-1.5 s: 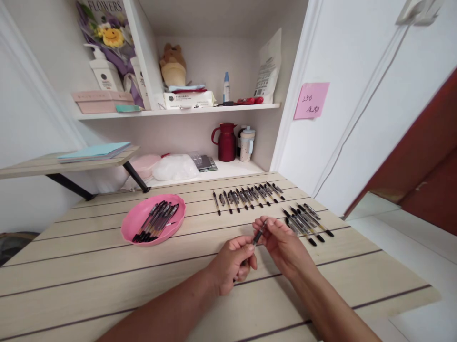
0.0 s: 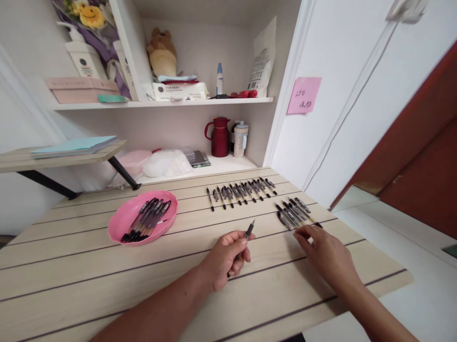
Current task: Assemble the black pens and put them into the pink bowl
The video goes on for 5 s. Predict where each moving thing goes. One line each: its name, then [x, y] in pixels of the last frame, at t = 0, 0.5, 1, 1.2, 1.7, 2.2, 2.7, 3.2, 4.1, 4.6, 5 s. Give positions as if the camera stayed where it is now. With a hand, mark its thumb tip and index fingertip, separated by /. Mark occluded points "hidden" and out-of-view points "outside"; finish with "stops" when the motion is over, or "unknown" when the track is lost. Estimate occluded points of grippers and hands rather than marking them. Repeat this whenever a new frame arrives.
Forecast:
black gel pen: [241, 247] [249, 238] [287, 231] [288, 231] [290, 232] [291, 231] [289, 228] [284, 225] [278, 225] [284, 225] [284, 228]
black gel pen: hidden hidden hidden hidden hidden hidden hidden hidden [221, 249] [221, 252] [225, 261]
left hand: [247, 239]/[252, 239] [241, 236]/[244, 230] [241, 237]/[249, 238] [241, 238]/[249, 239] [243, 238]/[250, 240] [168, 207]/[166, 206] [159, 221]/[150, 226] [157, 217]/[148, 221] [228, 252]/[226, 247] [229, 245]/[229, 247] [234, 250]/[231, 251]
right hand: [296, 237]/[295, 240] [261, 257]/[257, 259] [295, 241]/[297, 247] [296, 240]/[297, 244] [296, 242]/[297, 244] [270, 259]/[270, 263] [299, 242]/[304, 250] [291, 242]/[296, 249] [288, 237]/[293, 242] [289, 234]/[296, 241] [230, 230]/[233, 237]

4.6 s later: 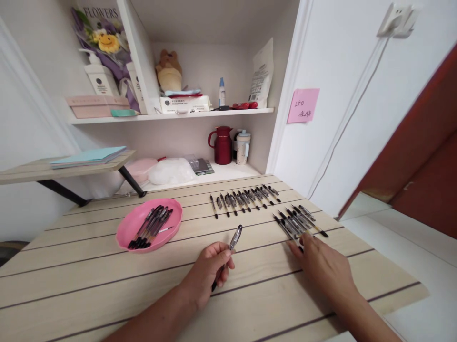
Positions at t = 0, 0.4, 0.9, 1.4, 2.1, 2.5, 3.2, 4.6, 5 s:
black gel pen: [226, 259] [229, 269] [232, 263] [232, 264] [232, 270] [232, 270] [234, 254] stops
clear and black pen cap: [236, 236] [237, 243] [237, 245] [237, 245] [236, 246] [235, 247] [231, 231] [269, 216] [266, 231]
left hand: [233, 252]/[233, 255] [238, 258]/[235, 259] [239, 259]/[242, 262] [239, 260]/[237, 264] [239, 260]/[237, 264] [239, 261]/[240, 265] [240, 242]/[239, 244] [242, 241]/[242, 234] [243, 243]/[243, 235]
right hand: [294, 243]/[301, 250] [234, 237]/[237, 245] [237, 237]/[238, 248] [238, 236]/[236, 245] [239, 238]/[235, 241] [239, 240]/[239, 246] [233, 225]/[231, 232] [274, 215]/[272, 217] [274, 233]/[280, 240]

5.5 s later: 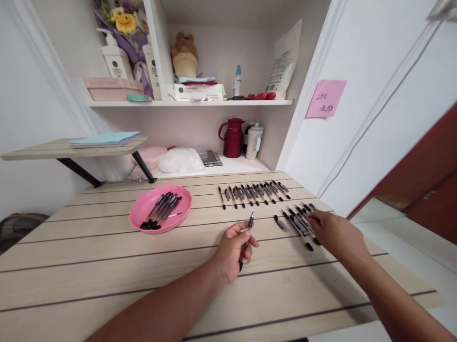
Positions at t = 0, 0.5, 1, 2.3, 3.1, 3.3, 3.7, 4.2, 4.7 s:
black gel pen: [246, 242] [246, 241] [258, 251] [255, 252] stops
small silver pen tip cone: [253, 215] [253, 214] [267, 224] [264, 224] [272, 220] [280, 214] [292, 231] hidden hidden
left hand: [252, 232]/[253, 226] [253, 231]/[253, 226] [265, 245]/[263, 240] [262, 241]/[261, 241] stops
right hand: [309, 221]/[310, 227] [317, 240]/[321, 247] [270, 228]/[269, 234] [266, 222]/[263, 227] [274, 216]/[270, 217] [285, 214]/[284, 213] [295, 235]/[292, 236] [290, 232]/[293, 236] [286, 230]/[294, 237]

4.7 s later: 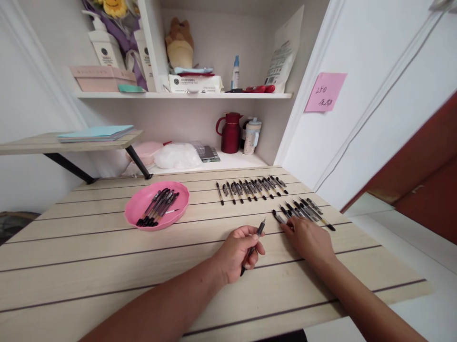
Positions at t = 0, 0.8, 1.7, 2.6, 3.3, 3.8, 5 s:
black gel pen: [253, 247] [249, 241] [282, 225] [283, 225] [279, 226] stops
left hand: [259, 236]/[262, 235] [253, 229]/[250, 226] [249, 226]/[250, 220] [251, 228]/[251, 222] [166, 199]/[166, 199] [162, 209]/[157, 213] [252, 225]/[249, 218]
right hand: [284, 225]/[291, 231] [264, 241]/[267, 253] [289, 233]/[293, 239] [289, 232]/[294, 238] [245, 235]/[245, 237] [241, 236]/[242, 241] [249, 202]/[242, 204]

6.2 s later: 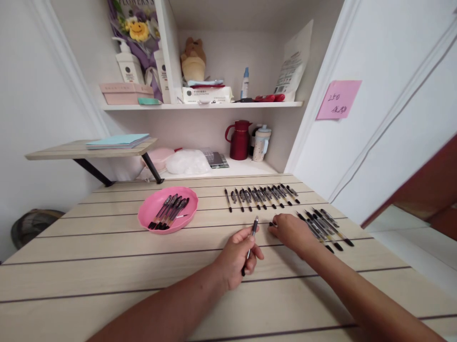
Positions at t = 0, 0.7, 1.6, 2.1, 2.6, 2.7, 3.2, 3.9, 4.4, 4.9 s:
black gel pen: [250, 247] [252, 249] [250, 251] [251, 250] [251, 248] [252, 249] [252, 249] [251, 242] [279, 241] [284, 242]
small silver pen tip cone: [257, 219] [261, 222] [261, 224] [263, 222] [287, 232] [289, 239] hidden hidden hidden hidden
right hand: [274, 226]/[277, 229] [259, 215]/[260, 225] [263, 218]/[261, 225] [266, 216]/[264, 220] [288, 234]/[287, 232] [290, 241]/[288, 241] [285, 243]/[287, 246] [262, 263]/[260, 270] [290, 255]/[291, 263] [295, 255]/[296, 264]

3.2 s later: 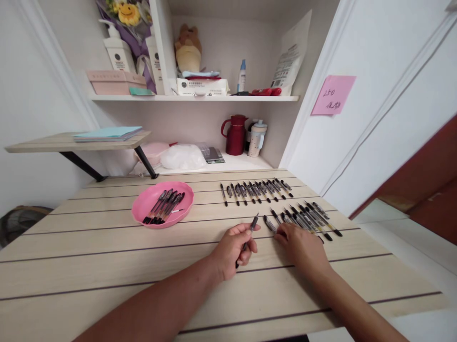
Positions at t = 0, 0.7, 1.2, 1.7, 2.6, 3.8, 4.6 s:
black gel pen: [247, 241] [246, 234] [272, 234] [277, 234] [276, 238] stops
clear and black pen cap: hidden hidden hidden hidden hidden [232, 215] [263, 214]
left hand: [254, 232]/[259, 229] [252, 229]/[249, 227] [249, 227]/[247, 219] [250, 229]/[251, 224] [168, 204]/[166, 204] [236, 229]/[231, 231] [237, 233]/[239, 229]
right hand: [279, 234]/[281, 238] [256, 254]/[254, 261] [283, 246]/[283, 254] [287, 246]/[289, 254] [243, 257]/[241, 263] unknown

